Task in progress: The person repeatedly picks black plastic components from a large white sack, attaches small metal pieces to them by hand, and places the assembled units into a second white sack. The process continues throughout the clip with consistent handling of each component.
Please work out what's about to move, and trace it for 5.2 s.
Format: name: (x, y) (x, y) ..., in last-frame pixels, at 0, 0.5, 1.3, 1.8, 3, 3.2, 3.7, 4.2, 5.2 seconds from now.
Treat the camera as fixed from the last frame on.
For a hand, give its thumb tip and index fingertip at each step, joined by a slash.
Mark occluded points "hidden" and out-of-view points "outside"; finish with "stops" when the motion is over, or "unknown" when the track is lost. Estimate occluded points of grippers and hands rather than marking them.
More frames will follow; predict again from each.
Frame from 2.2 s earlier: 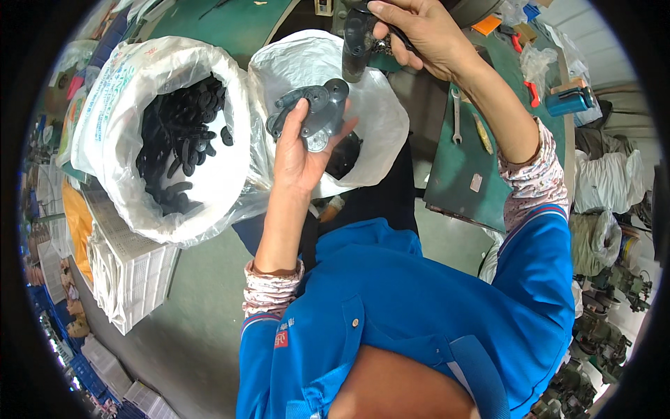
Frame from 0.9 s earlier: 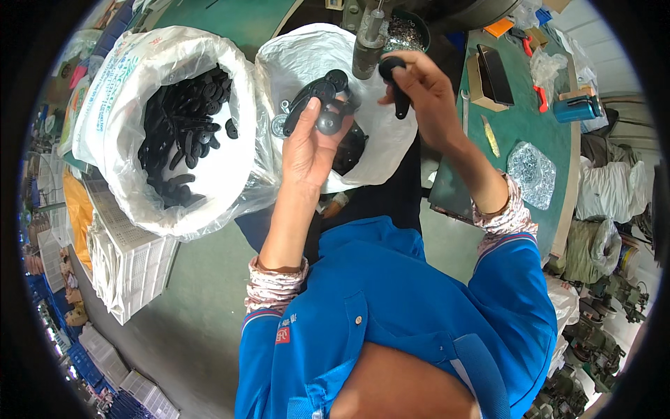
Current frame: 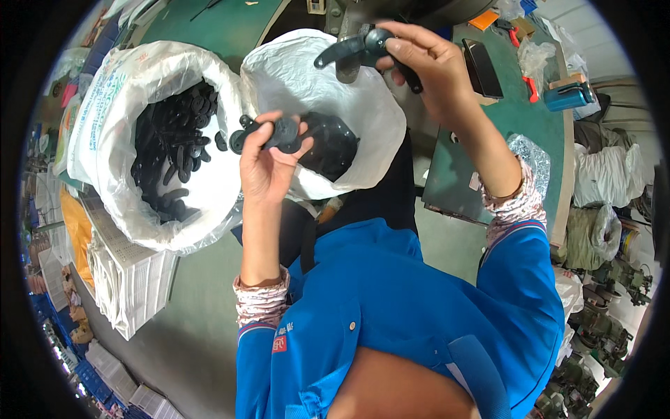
handful of black plastic parts: (268, 134) (266, 170) (214, 141) (221, 147) (226, 146) (226, 142) (188, 135) (284, 101) hidden
black plastic arm with round head: (398, 61) (405, 40) (386, 65) hidden hidden hidden hidden hidden hidden
black plastic hinged assembly: hidden hidden hidden hidden hidden hidden (359, 108) (349, 101) (339, 109)
left hand: (263, 127)/(275, 114) (271, 177)/(272, 166) (211, 136)/(206, 127) (221, 142)/(210, 131) (224, 143)/(213, 133) (220, 142)/(212, 130) (170, 112)/(181, 111) (314, 90)/(305, 72) (360, 129)/(364, 125)
right hand: (390, 45)/(377, 29) outside/(361, 0) (375, 48)/(368, 33) (337, 166)/(331, 167) (347, 158)/(345, 157) (329, 146)/(327, 145) (346, 88)/(334, 97) (356, 99)/(339, 95) (339, 118)/(332, 110)

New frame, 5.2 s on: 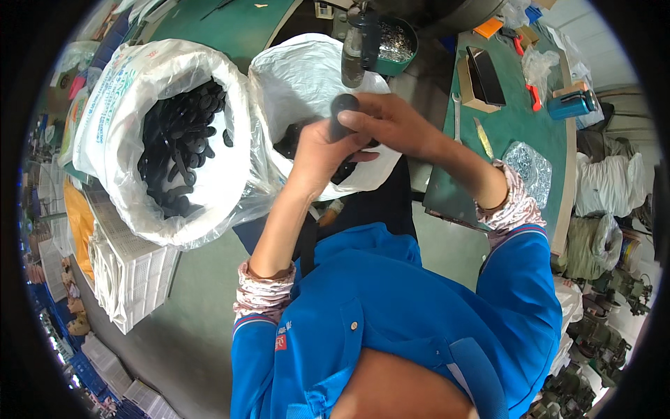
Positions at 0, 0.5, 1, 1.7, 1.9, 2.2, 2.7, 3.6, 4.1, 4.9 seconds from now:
black plastic hinged assembly: (343, 113) (339, 121) (400, 70) (382, 24) (377, 22) (388, 18) hidden hidden hidden hidden
black plastic arm with round head: hidden hidden hidden hidden (230, 134) (223, 131) (301, 116) (353, 31) (351, 30) hidden
left hand: (363, 133)/(367, 129) (331, 113)/(350, 108) (341, 121)/(364, 117) (241, 122)/(237, 111) (234, 137)/(220, 124) (225, 143)/(217, 141) (293, 124)/(292, 116) (302, 104)/(325, 101) (263, 124)/(270, 114) (197, 127)/(187, 86)
right hand: (343, 122)/(337, 114) (369, 145)/(347, 119) (415, 68)/(404, 43) (396, 27)/(384, 18) (402, 33)/(389, 31) (407, 22)/(391, 16) (309, 139)/(295, 94) (391, 8)/outside (399, 29)/(385, 23) (383, 119)/(373, 96)

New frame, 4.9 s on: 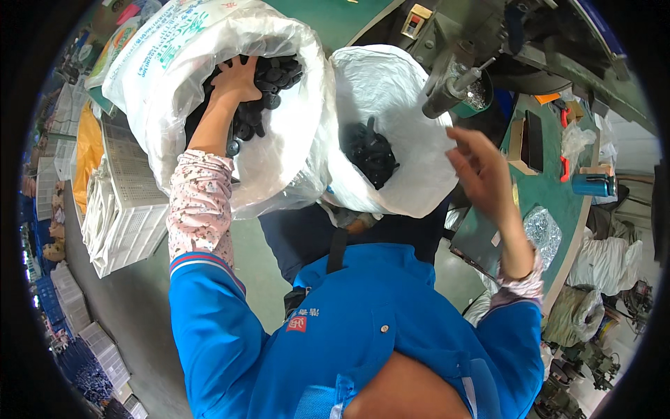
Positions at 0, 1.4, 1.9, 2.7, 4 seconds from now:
handful of black plastic parts: hidden hidden hidden (236, 144) (381, 157)
left hand: (250, 95)/(252, 50) (253, 123)/(251, 98) (228, 77)/(219, 70) (218, 138)/(232, 123) (382, 168)/(400, 152)
right hand: (453, 158)/(451, 133) (404, 205)/(395, 194) (393, 206)/(386, 196) (333, 183)/(322, 173) (507, 57)/(493, 48)

